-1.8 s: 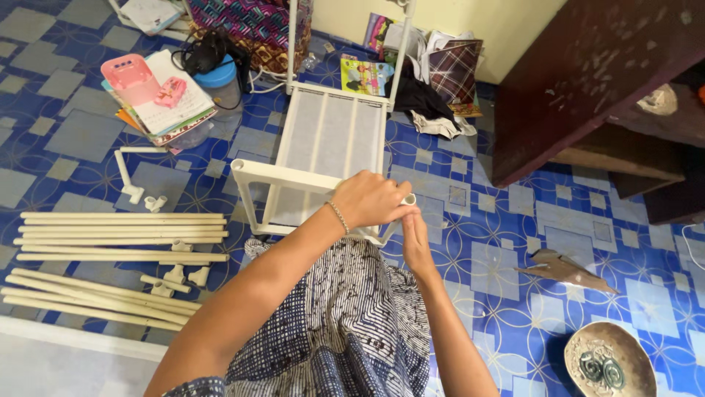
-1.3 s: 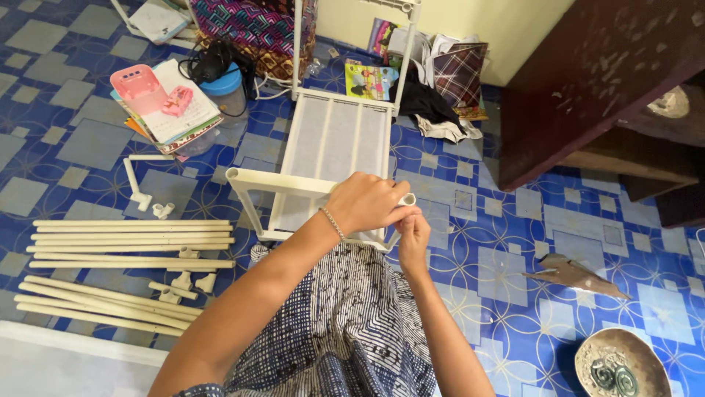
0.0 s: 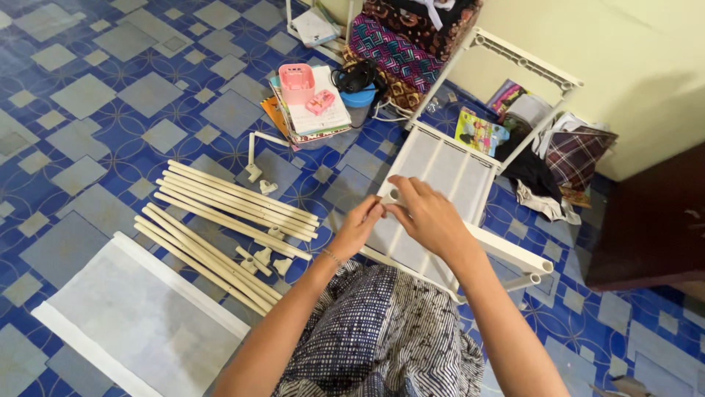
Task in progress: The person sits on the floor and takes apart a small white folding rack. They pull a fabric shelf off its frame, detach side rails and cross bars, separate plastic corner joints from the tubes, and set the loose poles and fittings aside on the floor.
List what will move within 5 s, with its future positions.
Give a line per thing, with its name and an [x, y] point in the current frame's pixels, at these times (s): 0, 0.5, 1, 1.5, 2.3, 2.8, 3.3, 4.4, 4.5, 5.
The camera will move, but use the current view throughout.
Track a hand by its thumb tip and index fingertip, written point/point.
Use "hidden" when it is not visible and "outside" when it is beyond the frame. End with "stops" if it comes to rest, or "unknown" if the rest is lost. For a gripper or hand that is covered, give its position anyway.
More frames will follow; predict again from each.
white rack frame with fabric shelf: [443, 187] [443, 187] [443, 187] [443, 187] [443, 187] [443, 187] [443, 187] [427, 203] [429, 203] [441, 194]
white plastic cross bar: [474, 234] [465, 231] [485, 192] [367, 228] [228, 254] [206, 250] [220, 253] [218, 234] stops
white tube pole: [515, 285] [515, 285] [515, 285] [515, 285] [515, 285] [515, 285] [515, 285] [492, 281] [495, 278] [524, 258]
white tube pole: [377, 207] [374, 210] [374, 207] [371, 212] [367, 219] [367, 219] [367, 219] [364, 199] [367, 199] [400, 199]
left hand: [382, 207]/[387, 208] [384, 204]/[386, 213] [383, 201]/[378, 218] [337, 223]/[358, 214] [228, 268]/[246, 270] [214, 271]/[198, 266] [225, 278]/[207, 264] [373, 205]/[373, 209] [375, 205]/[374, 209] [404, 208]/[399, 209]
right hand: [388, 208]/[392, 182] [378, 205]/[384, 188] [406, 152]/[415, 129] [412, 135]/[401, 139] [235, 276]/[233, 254] [271, 304]/[270, 286] [303, 285]/[307, 265] [481, 281]/[497, 271] [490, 269]/[493, 262] [523, 251]/[524, 250]

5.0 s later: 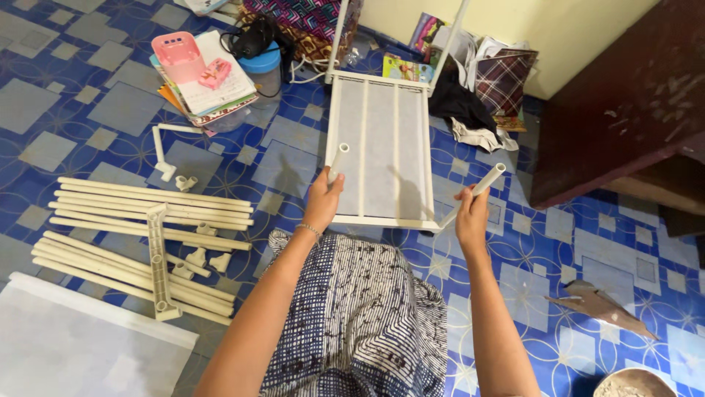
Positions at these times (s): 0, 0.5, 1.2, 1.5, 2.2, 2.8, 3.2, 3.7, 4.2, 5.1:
white rack frame with fabric shelf: [381, 151] [383, 150] [377, 133] [381, 131] [391, 132] [379, 135] [381, 137] [376, 137] [378, 140] [376, 148]
white tube pole: [471, 196] [445, 214] [443, 194] [443, 205] [437, 219] [429, 213] [429, 220] [428, 224] [429, 221] [393, 143]
white tube pole: [335, 168] [310, 143] [286, 145] stops
left hand: [342, 175]/[338, 178] [317, 152]/[304, 141] [457, 224]/[470, 203] [462, 208]/[446, 218] [416, 223]/[414, 196] [401, 225]/[402, 218] [403, 226]/[402, 220] [402, 230]/[401, 223] [404, 230]/[402, 224] [350, 209]/[369, 219]
right hand: [468, 190]/[469, 188] [437, 209]/[435, 210] [400, 246]/[411, 230] [404, 243]/[406, 232] [418, 229]/[435, 214] [408, 208]/[403, 214] [406, 212]/[408, 221] [407, 215]/[401, 224] [410, 214]/[404, 216] [366, 165]/[373, 187]

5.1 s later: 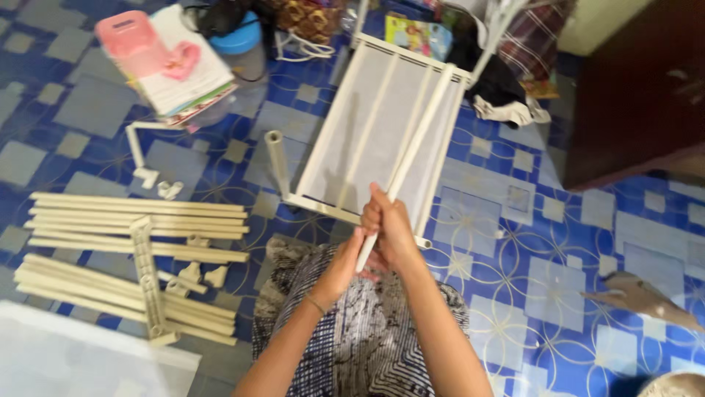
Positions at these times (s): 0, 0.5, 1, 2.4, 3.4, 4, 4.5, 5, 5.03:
white rack frame with fabric shelf: [380, 138] [380, 138] [380, 138] [380, 138] [392, 155] [420, 153] [408, 157] [410, 138] [412, 136]
white tube pole: [405, 165] [306, 210] [109, 268] [149, 277] [147, 247] stops
white tube pole: [279, 165] [279, 165] [279, 165] [279, 165] [290, 181] [345, 206] [347, 228] [422, 219] [429, 221]
left hand: [357, 233]/[379, 240] [277, 304]/[284, 295] [179, 330]/[202, 316] [204, 306]/[198, 307] [264, 239]/[250, 219] [329, 239]/[326, 217] [346, 207]/[346, 203] [376, 203]/[378, 203] [379, 204]/[380, 203]
right hand: [374, 185]/[383, 211] [263, 253]/[270, 270] [169, 330]/[170, 313] [233, 308]/[238, 284] [280, 177]/[282, 177] [328, 187]/[338, 213] [316, 237]/[334, 247] [398, 206]/[395, 224] [405, 206]/[404, 225]

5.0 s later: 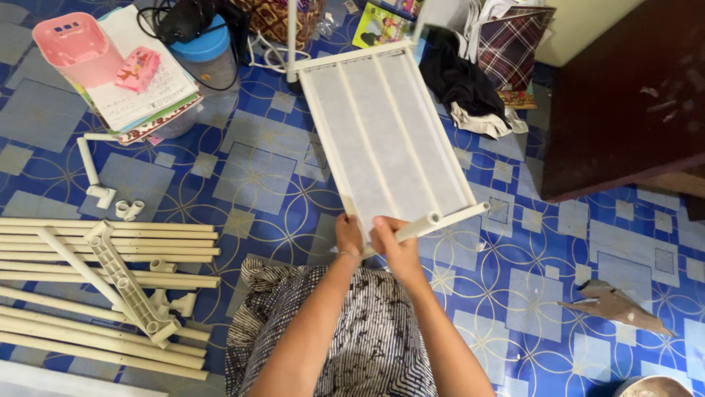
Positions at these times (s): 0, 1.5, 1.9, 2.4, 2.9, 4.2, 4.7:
white rack frame with fabric shelf: [382, 141] [396, 131] [397, 129] [399, 139] [400, 138] [390, 170] [395, 162]
white tube pole: [402, 234] [442, 220] [444, 225] [351, 153] [312, 198] [76, 281] [98, 292]
left hand: [353, 213]/[354, 211] [460, 232]/[453, 219] [441, 214]/[437, 221] [384, 163]/[381, 182] [314, 184]/[319, 192] [112, 297]/[76, 287] [204, 234]/[175, 212]
right hand: [377, 219]/[377, 239] [393, 255]/[404, 239] [398, 250]/[406, 232] [395, 255]/[399, 229] [398, 254]/[406, 236] [401, 256]/[392, 231] [352, 209]/[344, 184]

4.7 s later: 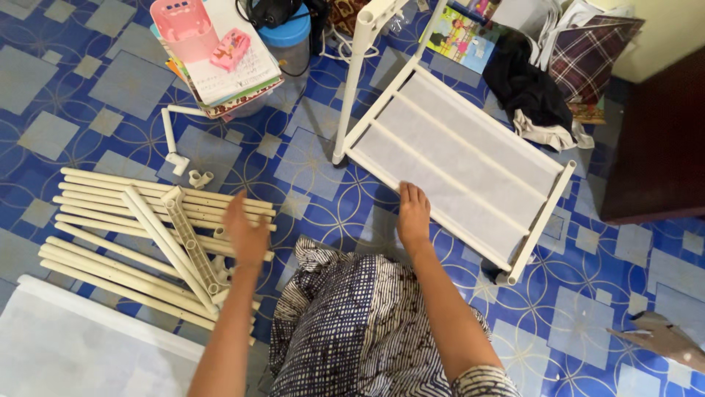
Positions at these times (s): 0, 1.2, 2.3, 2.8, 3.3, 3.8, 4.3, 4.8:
white rack frame with fabric shelf: [457, 168] [475, 229] [372, 164] [381, 182] [407, 209] [410, 214] [412, 234] [417, 232]
left hand: [265, 215]/[243, 191] [383, 230]/[373, 219] [366, 229]/[355, 200] [443, 265]/[436, 242] [345, 254]/[333, 235] [426, 266]/[436, 253] [429, 260]/[437, 261] [423, 276]/[431, 264]
right hand: [407, 210]/[403, 184] [414, 207]/[422, 183] [346, 205]/[337, 179] [475, 198]/[426, 209] [510, 235]/[445, 240] [604, 248]/[513, 254] [590, 280]/[556, 224] [456, 290]/[464, 255]

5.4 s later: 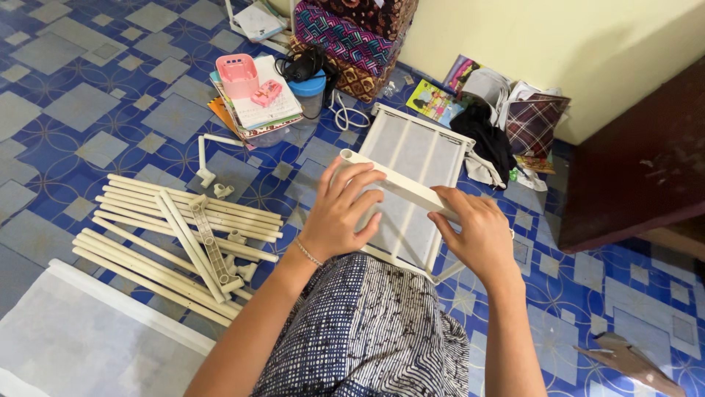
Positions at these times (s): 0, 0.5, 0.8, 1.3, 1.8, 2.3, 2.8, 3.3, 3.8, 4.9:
white rack frame with fabric shelf: [405, 182] [404, 184] [405, 183] [408, 183] [406, 186] [407, 184] [421, 180] [417, 180] [412, 189] [410, 184]
left hand: [378, 213]/[378, 202] [374, 188]/[382, 180] [380, 187]/[390, 178] [378, 188]/[384, 178] [351, 197]/[355, 194] [364, 199]/[363, 191] [371, 187]/[369, 182] [377, 197]/[376, 195] [371, 190]/[369, 187] [362, 193]/[360, 190]

